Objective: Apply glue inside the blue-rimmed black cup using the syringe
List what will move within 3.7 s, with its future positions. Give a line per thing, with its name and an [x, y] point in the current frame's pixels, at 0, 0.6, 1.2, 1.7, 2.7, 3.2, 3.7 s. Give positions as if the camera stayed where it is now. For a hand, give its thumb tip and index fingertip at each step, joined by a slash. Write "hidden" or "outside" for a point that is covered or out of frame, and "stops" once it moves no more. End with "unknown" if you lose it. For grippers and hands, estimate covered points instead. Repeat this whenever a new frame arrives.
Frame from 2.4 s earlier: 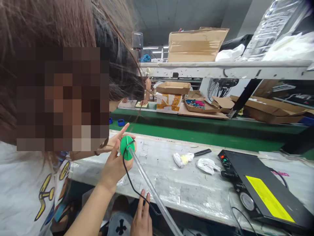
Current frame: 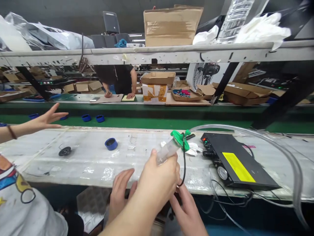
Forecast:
translucent glue syringe with green cap: [167, 151] [159, 163] [200, 179] [215, 180] outside outside outside
white wiping cloth: [194, 149] [194, 149] [194, 149] [194, 149] hidden hidden [243, 212]
right hand: [171, 196]/[170, 179] [170, 187]/[172, 167] [172, 181]/[173, 163] [199, 185]/[211, 175] outside/[313, 213] outside/[291, 206] outside

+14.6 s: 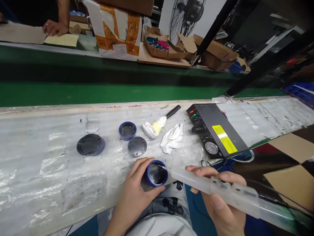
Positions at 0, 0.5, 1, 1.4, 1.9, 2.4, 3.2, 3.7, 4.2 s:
translucent glue syringe with green cap: [231, 194] [245, 196] hidden outside outside outside hidden outside outside
blue-rimmed black cup: [155, 175] [159, 178] [169, 176] [167, 172] [167, 167] [174, 177] [181, 194] [181, 190] [168, 181]
left hand: [160, 183]/[155, 160] [159, 182]/[160, 160] [163, 177]/[177, 154] [160, 173]/[172, 153] [155, 168]/[170, 151] [152, 176]/[181, 160] [183, 202]/[187, 169] [182, 200]/[184, 167] [177, 202]/[162, 159]
right hand: [214, 193]/[222, 179] [222, 195]/[233, 180] unknown

